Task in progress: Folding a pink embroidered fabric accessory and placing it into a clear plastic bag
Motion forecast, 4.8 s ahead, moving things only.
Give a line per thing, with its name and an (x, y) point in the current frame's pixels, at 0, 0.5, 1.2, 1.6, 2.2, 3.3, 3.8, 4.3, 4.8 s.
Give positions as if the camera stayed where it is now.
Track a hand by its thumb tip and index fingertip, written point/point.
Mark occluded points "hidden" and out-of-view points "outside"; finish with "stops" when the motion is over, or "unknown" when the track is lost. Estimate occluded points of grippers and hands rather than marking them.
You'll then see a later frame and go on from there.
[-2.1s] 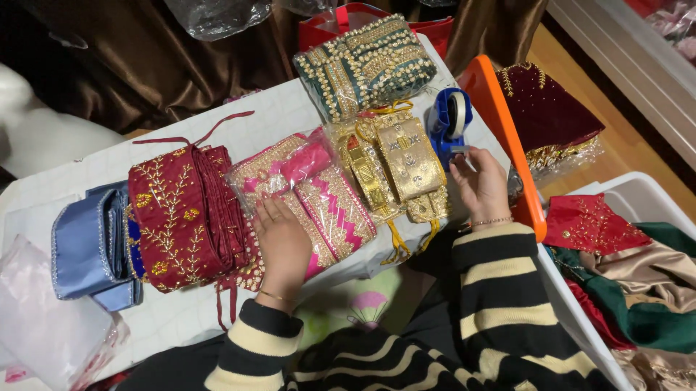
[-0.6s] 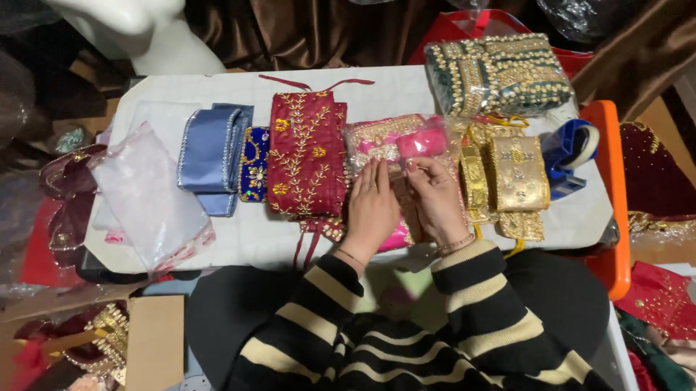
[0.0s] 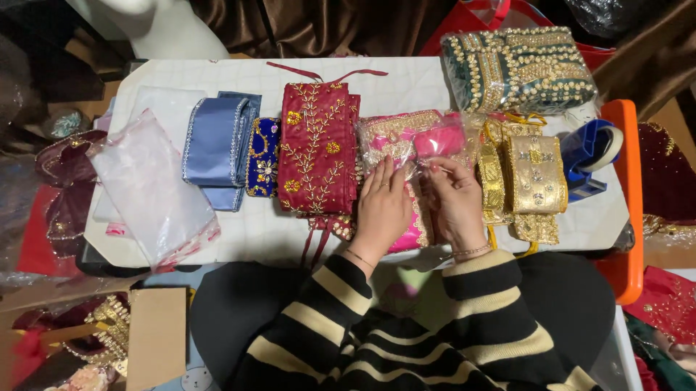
right hand: (433, 165)/(434, 158) (441, 176)/(444, 167) (444, 176)/(443, 176) (434, 175)/(434, 175) (413, 171)/(412, 174) (422, 159)/(429, 147) (418, 169)/(424, 163) (420, 173)/(422, 172) (427, 185)/(427, 191)

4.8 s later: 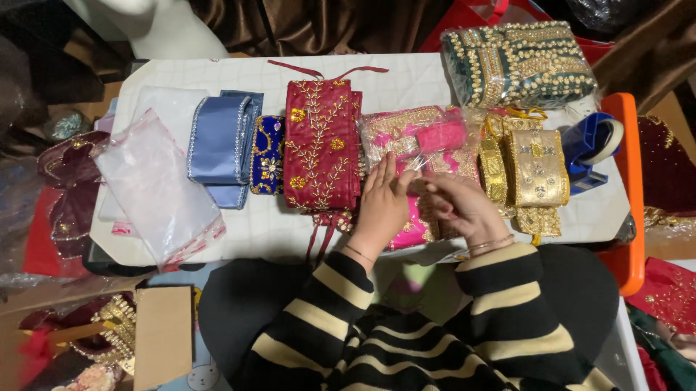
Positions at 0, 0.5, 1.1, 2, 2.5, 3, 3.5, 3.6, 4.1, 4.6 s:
left hand: (398, 191)/(408, 169) (398, 188)/(402, 172) (401, 186)/(407, 167) (403, 188)/(408, 168) (402, 181)/(412, 165) (386, 169)/(378, 143) (390, 162)/(381, 132) (394, 167)/(396, 139) (396, 175)/(400, 157) (423, 181)/(407, 153)
right hand: (432, 177)/(433, 183) (418, 168)/(419, 166) (414, 175)/(412, 178) (415, 186)/(418, 187) (483, 175)/(477, 171) (464, 154)/(467, 148) (474, 155)/(474, 149) (464, 158)/(466, 153) (450, 170)/(446, 162) (451, 172)/(444, 166)

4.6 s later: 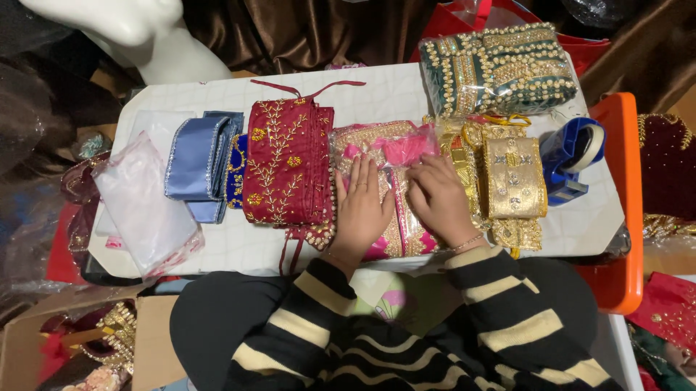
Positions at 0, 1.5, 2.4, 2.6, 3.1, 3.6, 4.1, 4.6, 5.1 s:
left hand: (389, 190)/(373, 162) (397, 185)/(373, 158) (397, 185)/(375, 157) (398, 186)/(374, 157) (391, 189)/(375, 156) (385, 196)/(372, 163) (386, 194)/(382, 160) (389, 201)/(384, 159) (372, 186)/(348, 157)
right hand: (413, 182)/(407, 175) (570, 180)/(571, 186) (518, 187)/(517, 182) (436, 180)/(437, 172) (401, 156)/(412, 128) (399, 158)/(417, 145) (394, 166)/(415, 158) (393, 176)/(407, 163) (433, 153)/(432, 146)

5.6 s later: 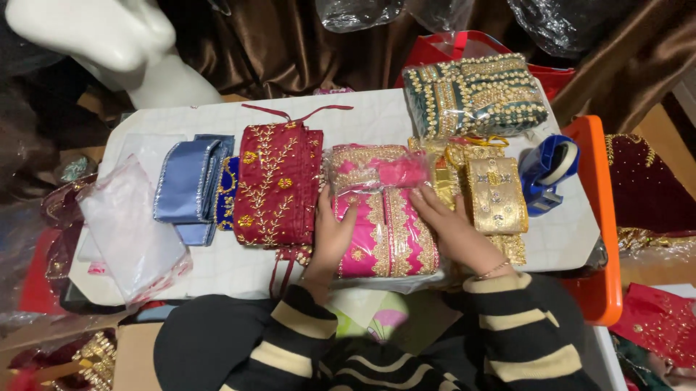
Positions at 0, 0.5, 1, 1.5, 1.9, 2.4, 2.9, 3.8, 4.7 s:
pink embroidered fabric in clear plastic bag: (382, 211) (388, 215) (382, 208) (462, 195) (473, 198) (473, 202) (478, 135) (491, 79) (488, 82)
left hand: (360, 206)/(328, 184) (372, 204)/(347, 193) (389, 224)/(337, 180) (479, 241)/(505, 231) (506, 308)/(531, 270) (390, 190)/(396, 187) (422, 126)/(423, 122) (471, 73)/(434, 75) (467, 87)/(456, 62)
right hand: (453, 238)/(410, 193) (451, 227)/(417, 189) (447, 223)/(442, 207) (546, 187)/(498, 170) (566, 196)/(520, 183) (569, 192)/(523, 187) (569, 140)/(542, 146) (556, 74)/(556, 63) (522, 98)/(537, 61)

